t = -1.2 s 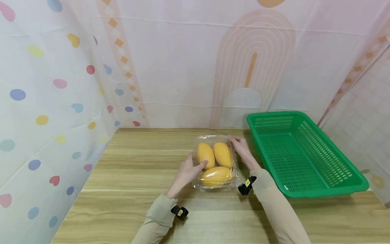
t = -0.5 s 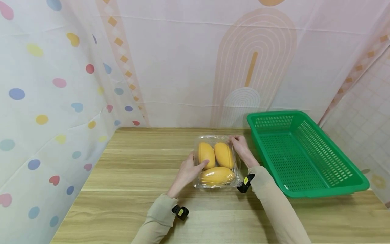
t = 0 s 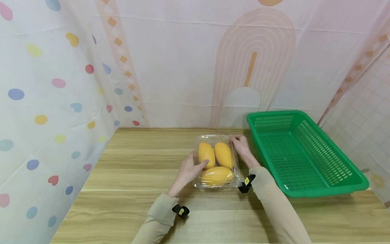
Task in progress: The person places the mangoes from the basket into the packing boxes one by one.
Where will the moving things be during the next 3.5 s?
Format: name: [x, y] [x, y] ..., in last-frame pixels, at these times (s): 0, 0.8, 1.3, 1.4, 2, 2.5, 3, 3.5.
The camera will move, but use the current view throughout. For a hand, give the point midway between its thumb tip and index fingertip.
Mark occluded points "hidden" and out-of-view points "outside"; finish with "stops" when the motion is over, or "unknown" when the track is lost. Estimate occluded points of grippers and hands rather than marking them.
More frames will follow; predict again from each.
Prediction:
right hand: [220, 138] [223, 143] [226, 159] [226, 162] [227, 176] [225, 182] [225, 182] unknown

